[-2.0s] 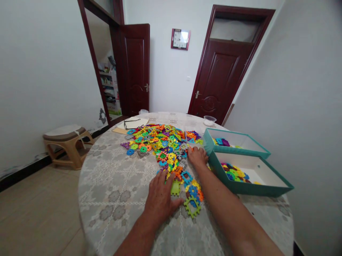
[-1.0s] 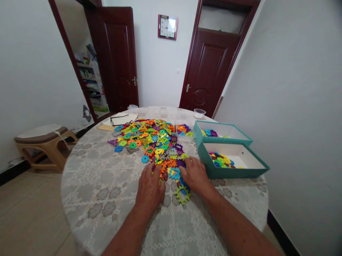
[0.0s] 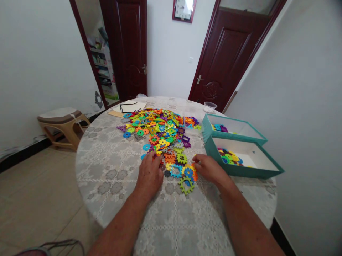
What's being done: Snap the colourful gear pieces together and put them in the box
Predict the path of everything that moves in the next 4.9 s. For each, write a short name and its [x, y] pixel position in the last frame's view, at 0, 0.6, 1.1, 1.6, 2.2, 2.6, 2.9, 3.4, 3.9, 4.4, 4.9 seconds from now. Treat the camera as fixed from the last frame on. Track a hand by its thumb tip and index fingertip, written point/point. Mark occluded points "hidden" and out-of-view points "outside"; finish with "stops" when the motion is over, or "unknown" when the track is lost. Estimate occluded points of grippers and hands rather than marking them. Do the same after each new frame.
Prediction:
orange gear: hidden hidden [189, 159] [178, 170] [174, 172] [175, 173] [176, 174] [174, 172] [173, 170] [173, 168] [182, 166]
orange gear: hidden hidden [198, 171] [198, 171] [198, 171] [198, 171] [198, 171] [198, 171] [192, 176] [197, 168] [206, 167]
small yellow gear: hidden [200, 157] [200, 157] [200, 157] [196, 156] [196, 160] [196, 162] [193, 165] [192, 173] [193, 167] [193, 166]
left hand: [158, 168]/[163, 158] [184, 190]/[187, 175] [160, 165]/[162, 158] [178, 175]/[178, 164] [172, 173]/[177, 167] [175, 174]/[177, 174] [176, 175]/[178, 174] [173, 173]/[176, 171] [171, 172]/[175, 166] [171, 170]/[173, 165] [176, 169]/[174, 172]
right hand: [196, 164]/[192, 163] [193, 174]/[190, 169] [191, 163]/[184, 158] [181, 172]/[175, 167] [200, 160]/[195, 157] [200, 162]/[197, 159] [196, 164]/[196, 162] [190, 169]/[188, 166] [188, 178]/[185, 172] [186, 169]/[184, 167] [184, 167]/[182, 168]

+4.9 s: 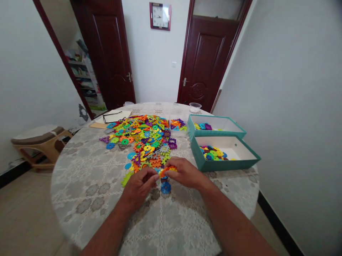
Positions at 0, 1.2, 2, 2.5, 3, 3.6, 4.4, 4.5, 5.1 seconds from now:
blue square frame piece: hidden hidden hidden [142, 169] [128, 166] [123, 168] hidden hidden hidden
yellow gear: hidden hidden [166, 175] [165, 174] [170, 189] [170, 190] hidden hidden hidden
left hand: [158, 175]/[157, 178] [156, 181]/[158, 177] [153, 173]/[154, 172] [137, 166]/[140, 162] [121, 165]/[126, 160] [114, 166]/[120, 163] [138, 179]/[135, 166] [137, 180]/[135, 168] [132, 178]/[134, 168]
right hand: [166, 171]/[165, 172] [165, 182]/[162, 178] [163, 181]/[163, 175] [167, 175]/[164, 177] [171, 196]/[164, 189] [173, 195]/[166, 189] [200, 146]/[193, 141] [184, 156]/[177, 151] [179, 166]/[177, 163]

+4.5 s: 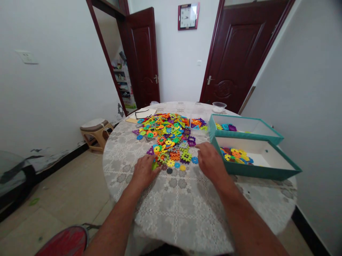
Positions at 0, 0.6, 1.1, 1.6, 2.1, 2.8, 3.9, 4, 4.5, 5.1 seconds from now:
small blue gear: [195, 160] [195, 160] [184, 166] [180, 165] [179, 167] [174, 169] [178, 170] [176, 172] hidden hidden
left hand: [159, 167]/[158, 157] [155, 164]/[157, 157] [171, 175]/[170, 171] [170, 173]/[170, 168] [165, 172]/[167, 171] [168, 173]/[169, 172] [170, 173]/[173, 174] [170, 173]/[172, 174] [168, 168]/[172, 161] [171, 166]/[170, 162]
right hand: [202, 152]/[195, 147] [196, 162]/[195, 158] [183, 170]/[182, 166] [178, 168]/[178, 166] [177, 170]/[173, 166] [173, 174]/[169, 169] [175, 173]/[174, 171] [174, 174]/[172, 172] [184, 155]/[181, 155] [226, 140]/[223, 138]

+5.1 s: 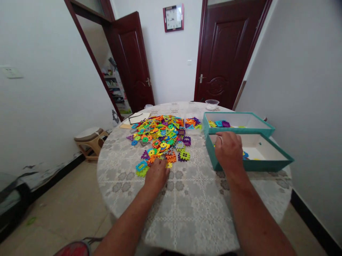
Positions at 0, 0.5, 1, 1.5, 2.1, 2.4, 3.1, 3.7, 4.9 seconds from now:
solid lime square piece: [142, 172] [142, 172] [142, 172] [145, 172] hidden hidden [167, 174] [166, 171] [161, 162]
blue square frame piece: [142, 166] [142, 166] [142, 166] [150, 169] [160, 171] [170, 170] [156, 165] hidden [154, 162]
yellow gear: [169, 166] [170, 167] [171, 173] [202, 140] hidden hidden hidden hidden hidden
lime lattice square piece: hidden hidden hidden [162, 168] [162, 168] [179, 174] [181, 176] [183, 168] [174, 167]
left hand: [167, 169]/[167, 165] [170, 171]/[167, 165] [170, 177]/[168, 172] [146, 173]/[148, 165] [164, 176]/[164, 166] [171, 174]/[174, 161] [161, 165]/[161, 165] [167, 176]/[168, 169] [161, 167]/[159, 154]
right hand: [219, 137]/[216, 136] [191, 150]/[188, 150] [175, 175]/[174, 175] [202, 145]/[201, 143] [184, 160]/[180, 158] [184, 178]/[178, 168] [183, 183]/[180, 174] [187, 172]/[182, 165] [177, 163]/[173, 162]

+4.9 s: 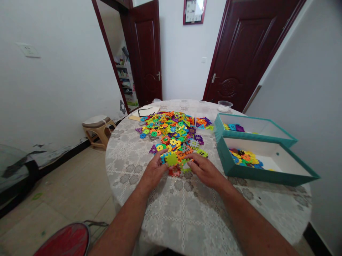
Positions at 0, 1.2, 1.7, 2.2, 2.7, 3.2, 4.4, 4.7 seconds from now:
solid lime square piece: [172, 159] [181, 167] [224, 133] hidden hidden hidden hidden hidden
lime and purple square piece: [202, 153] [202, 153] [202, 153] [202, 153] [196, 154] hidden [186, 157] [192, 153]
solid orange square piece: [189, 165] [189, 165] [189, 165] [189, 165] [189, 165] [189, 165] [176, 169] [172, 167]
red-orange lattice piece: [174, 171] hidden [175, 169] [173, 167] [173, 167] [172, 165] [175, 165] [170, 163]
left hand: [171, 164]/[169, 150] [175, 168]/[176, 156] [173, 172]/[175, 168] [171, 171]/[177, 164] [171, 170]/[177, 163] [169, 171]/[176, 156] [175, 169]/[175, 164] [172, 165]/[172, 159]
right hand: [189, 162]/[184, 160] [185, 166]/[180, 160] [226, 132]/[223, 129] [238, 123]/[238, 120] [200, 158]/[201, 152] unknown

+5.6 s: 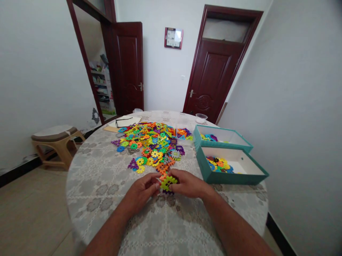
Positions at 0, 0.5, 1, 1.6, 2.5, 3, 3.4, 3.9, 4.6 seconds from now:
lime and purple square piece: [169, 184] [209, 134] hidden hidden hidden hidden hidden hidden hidden
green gear: hidden hidden hidden [160, 172] [160, 172] [160, 172] [152, 180] [149, 183] hidden
grey square piece: [175, 154] [175, 154] [175, 154] [175, 154] [175, 154] [174, 164] [172, 173] [176, 171] [163, 182]
left hand: [160, 183]/[162, 177] [152, 178]/[154, 178] [151, 179]/[154, 178] [151, 180]/[154, 177] [151, 180]/[154, 177] [152, 181]/[155, 173] [155, 185]/[158, 173] [158, 182]/[158, 175] [161, 186]/[162, 175]
right hand: [172, 188]/[168, 184] [210, 136]/[210, 132] [191, 149]/[187, 145] [173, 168]/[168, 166] [183, 152]/[179, 148] [179, 164]/[173, 154] [178, 180]/[170, 167] [180, 178]/[175, 164] [165, 192]/[161, 176]

